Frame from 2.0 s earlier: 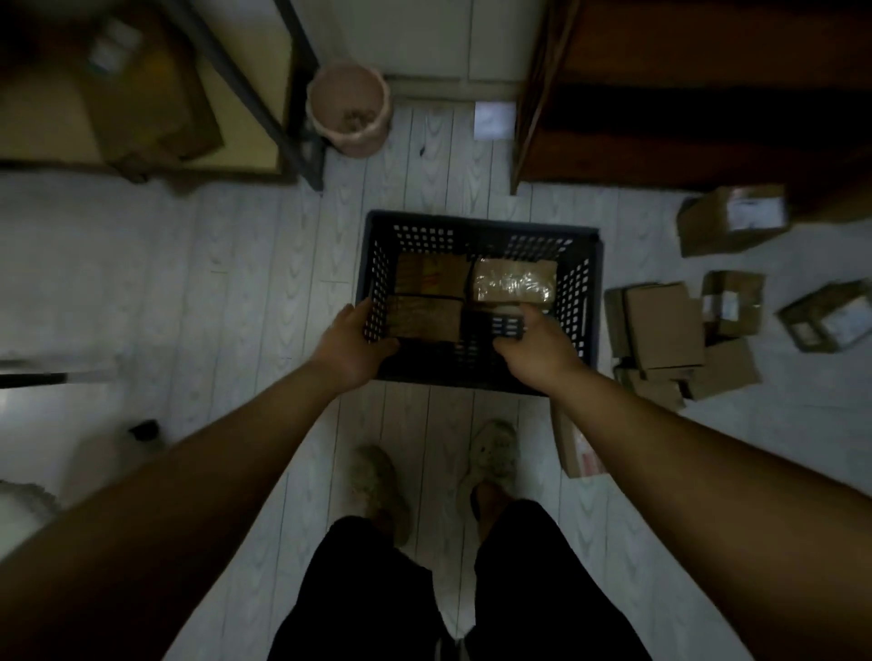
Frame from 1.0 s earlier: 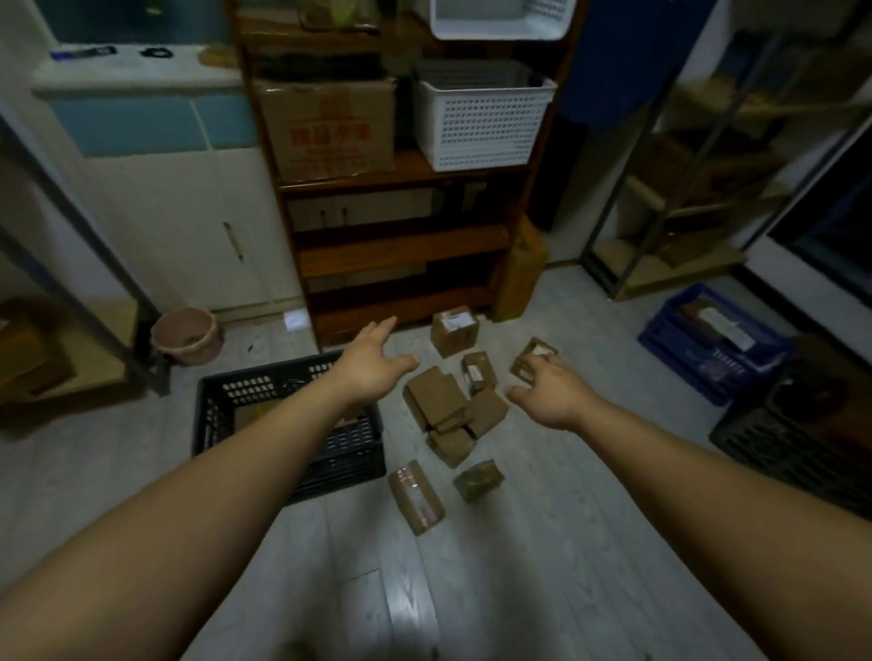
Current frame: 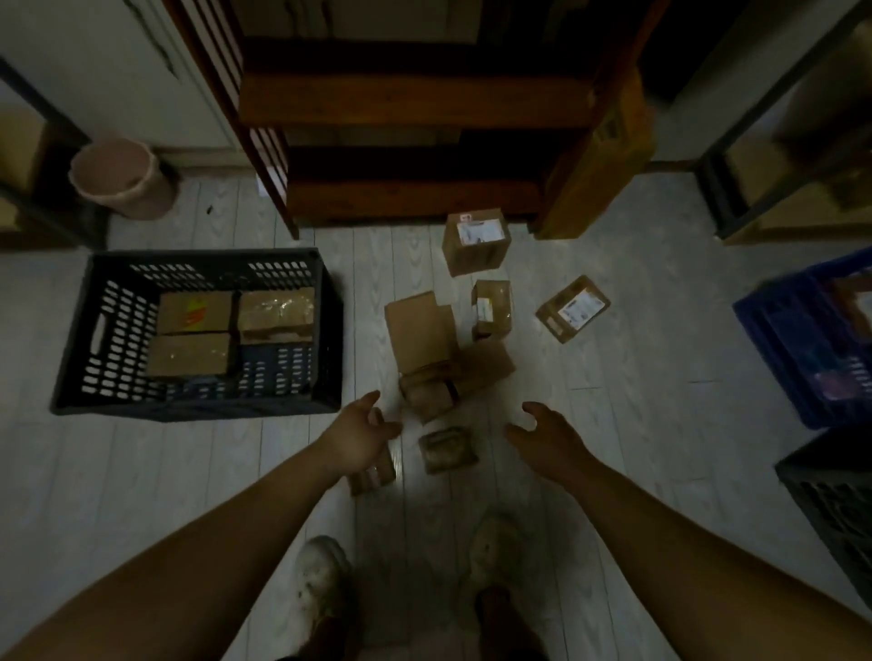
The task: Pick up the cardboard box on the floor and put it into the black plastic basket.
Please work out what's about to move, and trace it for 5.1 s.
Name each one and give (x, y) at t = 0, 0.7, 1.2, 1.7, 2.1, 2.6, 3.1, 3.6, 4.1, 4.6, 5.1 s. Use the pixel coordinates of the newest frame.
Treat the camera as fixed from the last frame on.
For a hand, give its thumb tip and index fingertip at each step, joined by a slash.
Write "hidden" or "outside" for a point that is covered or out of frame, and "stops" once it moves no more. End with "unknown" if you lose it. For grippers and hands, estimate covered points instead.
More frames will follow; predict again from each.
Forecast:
small tape-wrapped box with white label: (447, 450) (445, 449) (438, 430) (308, 333) hidden hidden outside (106, 260) (241, 349) (264, 358) (248, 357)
left hand: (401, 426)/(377, 395) (435, 436)/(440, 448) (423, 442)/(409, 413) (226, 393)/(167, 264) unknown
right hand: (501, 423)/(523, 399) (454, 435)/(457, 440) (452, 440)/(468, 415) (337, 409)/(395, 321) unknown

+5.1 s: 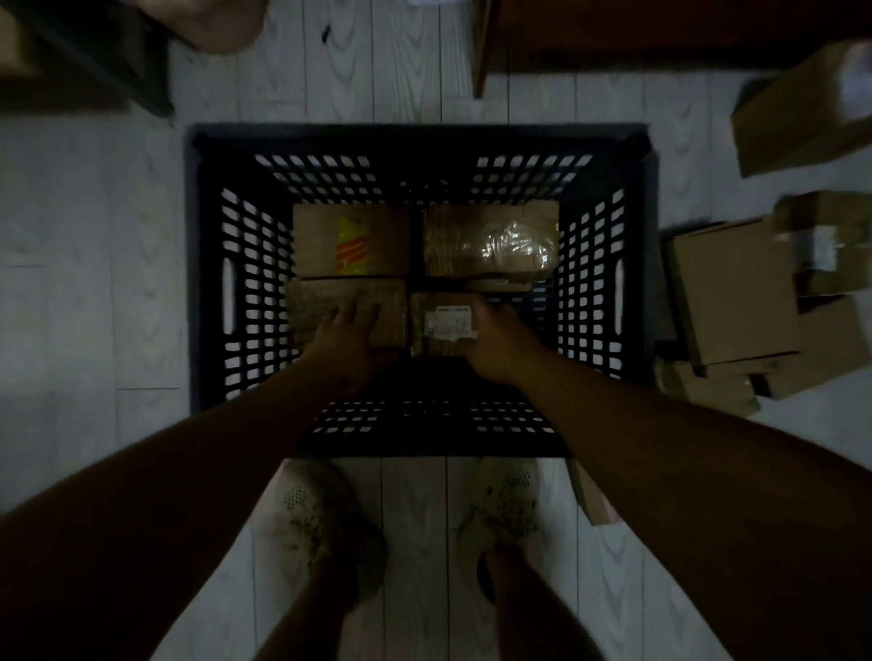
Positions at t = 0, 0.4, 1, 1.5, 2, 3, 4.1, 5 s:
cardboard box with red-and-white tape: (593, 496) (593, 496) (593, 496) (593, 496) (593, 496) (686, 512) hidden hidden
left hand: (393, 347)/(370, 296) outside/(153, 411) unknown
right hand: (447, 341)/(465, 299) (585, 554)/(588, 399) unknown

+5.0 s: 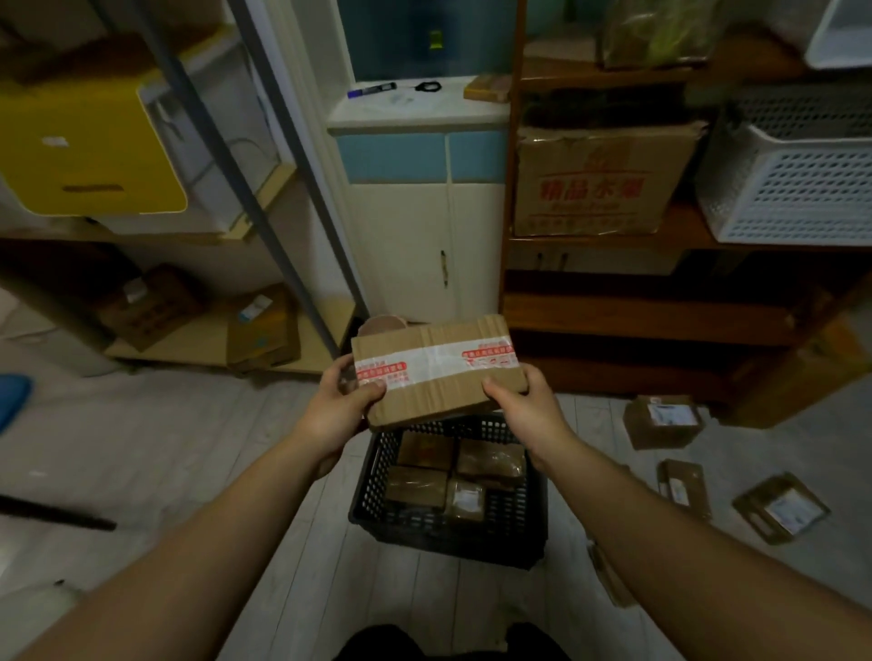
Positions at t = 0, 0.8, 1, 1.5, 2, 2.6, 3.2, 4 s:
cardboard box with red-and-white tape: (437, 368) (412, 396) (426, 421) (421, 490) (414, 517) (414, 518) (416, 520) (410, 517)
left hand: (381, 382)/(358, 351) (390, 384)/(382, 358) (397, 391)/(393, 388) (400, 485)/(402, 469) (398, 511)/(396, 494) (400, 517)/(399, 498) (400, 527)/(401, 496) (387, 450)/(373, 411)
right hand: (486, 376)/(501, 357) (442, 386)/(450, 387) (460, 401)/(468, 411) (441, 493)/(452, 482) (426, 518)/(438, 507) (431, 514)/(436, 512) (434, 514)/(440, 510) (467, 455)/(483, 420)

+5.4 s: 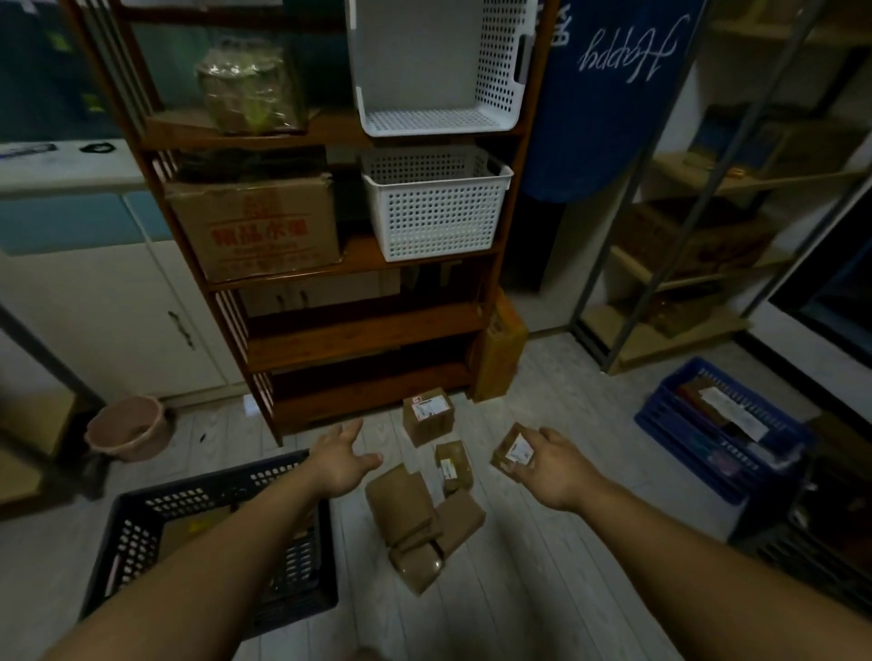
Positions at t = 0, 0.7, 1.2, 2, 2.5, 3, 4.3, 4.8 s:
plain flat cardboard box: (398, 502) (398, 502) (398, 501) (392, 471) (362, 384) (284, 362) (79, 378) (111, 395)
left hand: (383, 450)/(355, 413) (375, 462)/(358, 450) (395, 497)/(375, 496) (386, 494)/(374, 471) (332, 418)/(326, 385) (247, 426)/(225, 379) outside (3, 412)/(5, 379)
right hand: (504, 461)/(520, 426) (455, 446)/(455, 438) (421, 491)/(425, 486) (418, 475)/(423, 461) (392, 412)/(393, 386) (334, 401)/(335, 358) (123, 369)/(162, 349) (144, 409)/(159, 386)

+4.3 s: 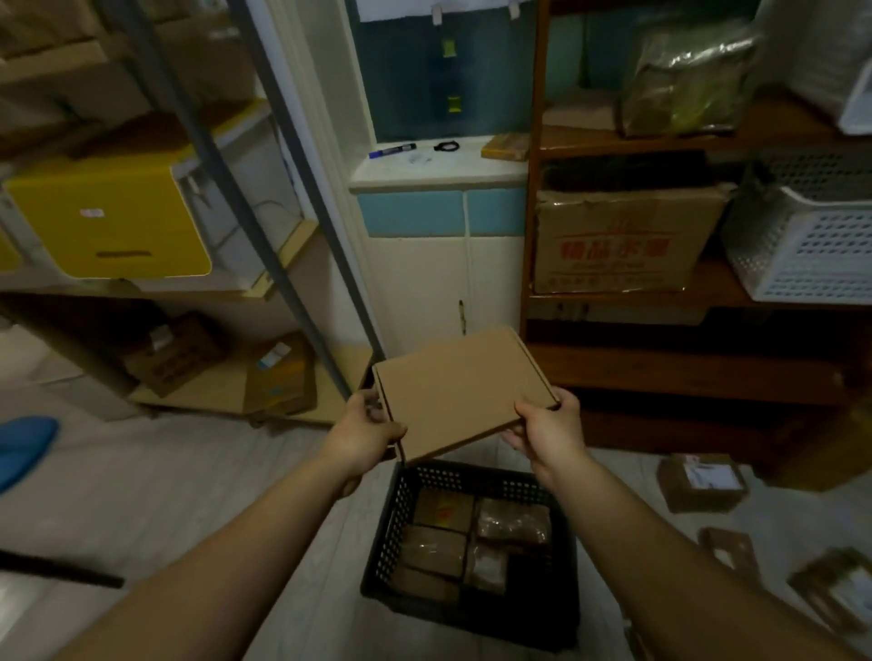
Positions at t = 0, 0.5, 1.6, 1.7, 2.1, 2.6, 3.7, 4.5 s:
plain flat cardboard box: (463, 391) (466, 403) (443, 505) stops
left hand: (401, 427)/(377, 391) (401, 402)/(401, 368) (411, 518)/(411, 502) (412, 519)/(413, 507) (428, 522)/(419, 519) (424, 506)/(416, 493) (545, 488)/(537, 408) outside
right hand: (514, 402)/(541, 384) (509, 439)/(520, 416) (457, 525)/(473, 514) (454, 528)/(469, 517) (446, 541)/(468, 523) (460, 517)/(476, 505) (702, 537)/(765, 489) outside

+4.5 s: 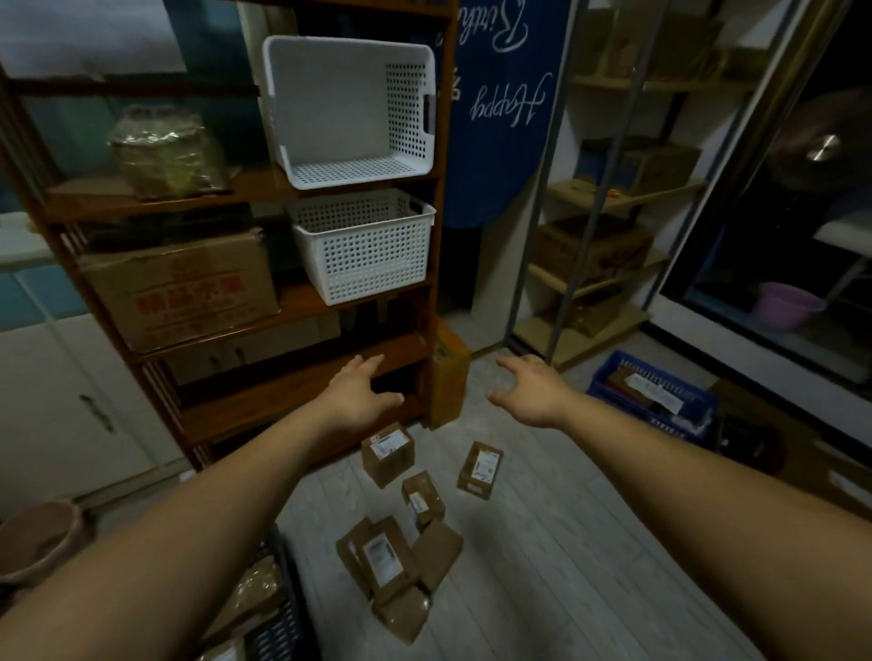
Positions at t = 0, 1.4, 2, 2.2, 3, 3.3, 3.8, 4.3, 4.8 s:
flat cardboard box with shipping label and handwriting: (386, 557) (386, 557) (386, 553) (386, 543) (347, 400) (353, 366) (251, 380) (19, 448) outside
left hand: (401, 392)/(380, 350) (371, 477)/(345, 473) (390, 560)/(382, 558) (388, 553)/(371, 550) (323, 432)/(299, 401) (316, 402)/(299, 356) (171, 447)/(102, 413) outside outside
right hand: (483, 385)/(499, 351) (402, 454)/(398, 444) (396, 554)/(393, 534) (398, 541)/(396, 512) (377, 400)/(377, 369) (382, 337)/(397, 296) (320, 352)/(339, 317) (120, 440)/(150, 386) (16, 429)/(39, 381)

